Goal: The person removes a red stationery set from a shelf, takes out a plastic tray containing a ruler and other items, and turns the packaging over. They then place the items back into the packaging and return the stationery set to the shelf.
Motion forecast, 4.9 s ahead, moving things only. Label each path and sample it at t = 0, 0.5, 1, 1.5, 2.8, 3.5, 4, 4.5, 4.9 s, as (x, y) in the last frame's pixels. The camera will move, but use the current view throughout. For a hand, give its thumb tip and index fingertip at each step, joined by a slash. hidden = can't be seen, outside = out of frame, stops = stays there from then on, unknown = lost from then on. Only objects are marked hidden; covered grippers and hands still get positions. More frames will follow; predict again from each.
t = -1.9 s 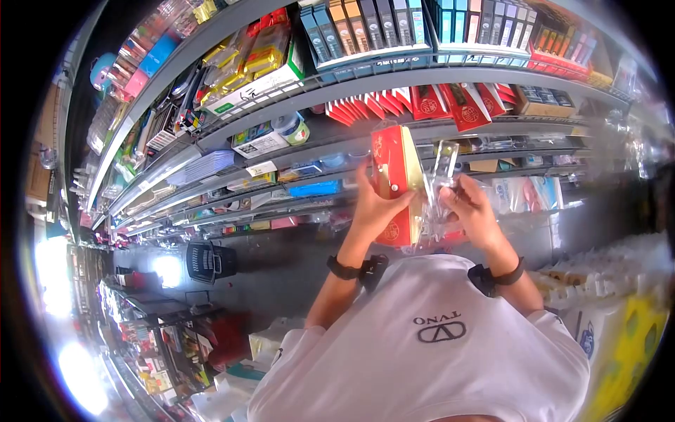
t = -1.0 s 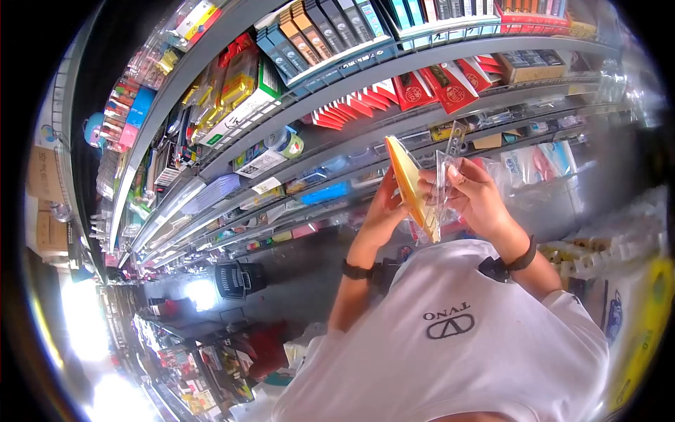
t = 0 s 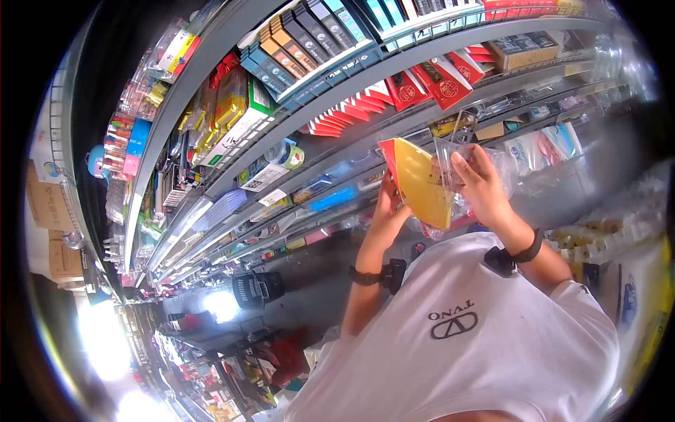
red stationery set package: (418, 184) (415, 175) (408, 172) (411, 169) (418, 174) (421, 171) (404, 172) (406, 168) (424, 169)
clear plastic ruler set: (454, 158) (448, 160) (432, 168) (435, 167) hidden hidden hidden hidden hidden
left hand: (414, 202)/(391, 167) (422, 198)/(388, 164) (426, 194)/(377, 157) (427, 190)/(381, 152) (432, 188)/(386, 158) (420, 182)/(387, 156) (400, 179)/(392, 164) (410, 181)/(398, 163) (421, 199)/(410, 179)
right hand: (457, 153)/(452, 156) (446, 163)/(447, 159) (433, 177)/(436, 158) (434, 175)/(437, 154) (433, 176)/(430, 168) (438, 179)/(431, 169) (454, 154)/(446, 147) (431, 190)/(430, 169) (435, 194)/(431, 174)

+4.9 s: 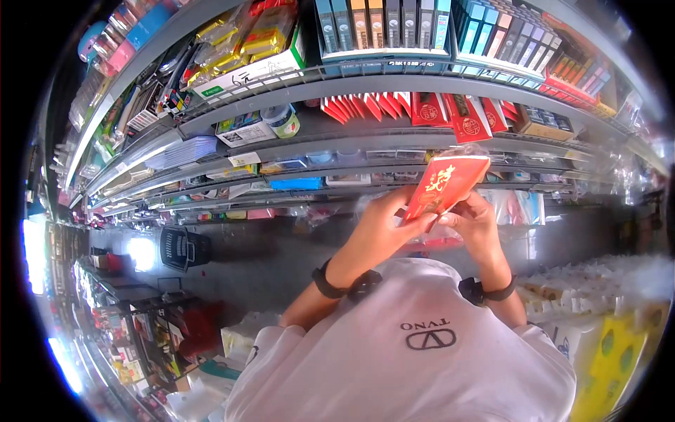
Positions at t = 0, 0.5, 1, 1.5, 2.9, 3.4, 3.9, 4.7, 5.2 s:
red stationery set package: (441, 192) (444, 193) (438, 170) (423, 187) (458, 187) (490, 204) (461, 184) (412, 171) (459, 134)
left hand: (431, 220)/(425, 197) (434, 225)/(428, 203) (410, 210)/(409, 191) (362, 175)/(361, 152) (423, 200)/(421, 196) (487, 216)/(483, 206) (463, 196)/(455, 178) (401, 173)/(409, 167) (390, 258)/(437, 178)
right hand: (439, 219)/(442, 199) (440, 217)/(443, 202) (462, 194)/(458, 176) (475, 206)/(476, 181) (524, 190)/(518, 188) (540, 171)/(532, 160) (494, 196)/(488, 191) (442, 202)/(448, 198) (458, 144)/(465, 133)

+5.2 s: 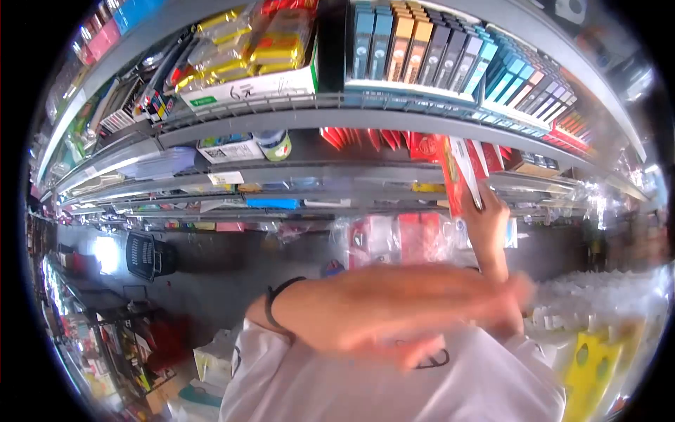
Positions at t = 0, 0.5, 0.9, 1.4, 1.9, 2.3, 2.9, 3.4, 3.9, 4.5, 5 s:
red stationery set package: (460, 174) (420, 140) (412, 137) (416, 137) (413, 137) stops
red stationery set package: (424, 147) (424, 147) (424, 147) (424, 147) (427, 145) (456, 152) (458, 197) (446, 225) (452, 239) (458, 235) (461, 235)
left hand: (448, 338)/(514, 281) outside (449, 408)/(494, 421) (415, 163)/(428, 144) (414, 151)/(419, 132) (417, 149)/(421, 133) (441, 205)/(441, 201) (458, 235)/(456, 227) (458, 258)/(456, 251) (467, 259)/(450, 205) (463, 249)/(455, 207)
right hand: (465, 189)/(472, 178) (410, 133)/(420, 122) (395, 150)/(414, 121) (431, 181)/(432, 159) (440, 151)/(450, 146) (466, 148)/(478, 146) (493, 228)/(497, 212) (475, 249)/(490, 224) (493, 243)/(494, 235) (487, 270)/(487, 257) (493, 252)/(504, 245)

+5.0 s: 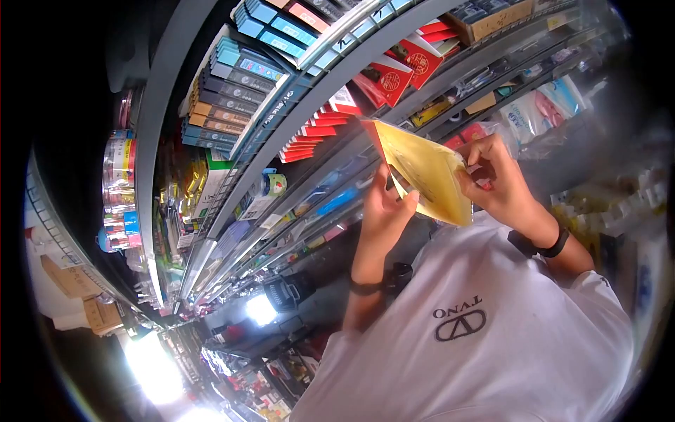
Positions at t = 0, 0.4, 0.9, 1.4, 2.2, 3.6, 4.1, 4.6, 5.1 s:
red stationery set package: (421, 173) (410, 162) (418, 151) (401, 157) (358, 170) (385, 181) (390, 178) (410, 179) (408, 184)
clear plastic ruler set: (427, 169) (431, 167) (435, 164) (439, 162) (434, 149) (454, 142) (443, 158) (429, 170) (428, 162)
left hand: (417, 193)/(392, 151) (418, 186)/(382, 153) (438, 187)/(395, 142) (394, 177)/(392, 167) (349, 177)/(348, 164) (372, 174)/(382, 177) (386, 172)/(390, 180) (420, 186)/(415, 184) (415, 191)/(409, 194)
right hand: (461, 176)/(471, 159) (450, 182)/(446, 164) (429, 190)/(423, 166) (443, 172)/(434, 155) (450, 164)/(445, 149) (448, 154)/(462, 149) (437, 167)/(452, 158) (427, 179)/(440, 164) (434, 162)/(441, 158)

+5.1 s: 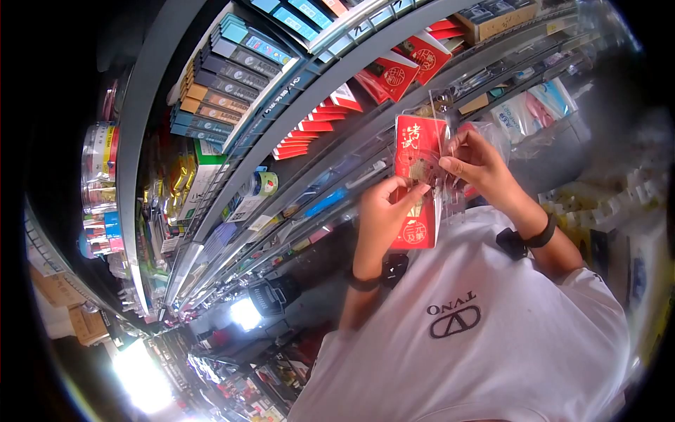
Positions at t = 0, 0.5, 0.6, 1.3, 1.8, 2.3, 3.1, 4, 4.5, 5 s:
red stationery set package: (418, 180) (391, 181) (386, 181) (409, 181) (428, 181) (396, 178) (425, 177) stops
clear plastic ruler set: (440, 158) (457, 131) (459, 128) (448, 142) (438, 147) (462, 126) (421, 154) (386, 155) (411, 160) (424, 161)
left hand: (423, 188)/(415, 191) (382, 175)/(386, 179) (376, 176)/(379, 179) (405, 176)/(402, 179) (431, 186)/(425, 185) (391, 176)/(392, 180) (431, 182)/(421, 182) (413, 186)/(414, 186) (422, 195)/(416, 187) (443, 199)/(419, 181)
right hand: (447, 158)/(452, 154) (471, 129)/(467, 133) (475, 126)/(471, 130) (457, 149)/(456, 147) (447, 158)/(452, 144) (469, 132)/(462, 134) (438, 166)/(449, 156) (450, 161)/(447, 154) (429, 176)/(434, 173) (431, 163)/(431, 159)

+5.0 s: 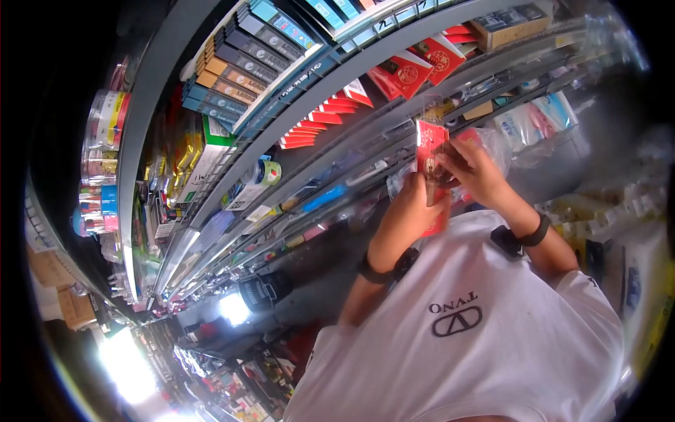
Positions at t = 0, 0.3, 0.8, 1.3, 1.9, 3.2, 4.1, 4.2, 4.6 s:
red stationery set package: (432, 177) (433, 178) (427, 171) (430, 175) (429, 165) (405, 163) (418, 162) (419, 165) (424, 166)
clear plastic ruler set: (432, 158) (436, 159) (422, 166) (420, 169) (427, 166) (445, 151) (434, 158) (431, 168) (453, 138)
left hand: (448, 196)/(425, 178) (445, 195)/(426, 176) (416, 173)/(427, 165) (419, 171)/(430, 171) (423, 169)/(428, 166) (403, 178)/(394, 171) (427, 185)/(390, 137) (428, 188)/(394, 138) (420, 182)/(396, 142)
right hand: (440, 160)/(439, 157) (439, 160)/(435, 152) (428, 170)/(429, 157) (421, 180)/(417, 156) (424, 174)/(422, 163) (451, 144)/(446, 144) (439, 155)/(433, 155) (433, 165)/(429, 163) (464, 132)/(451, 133)

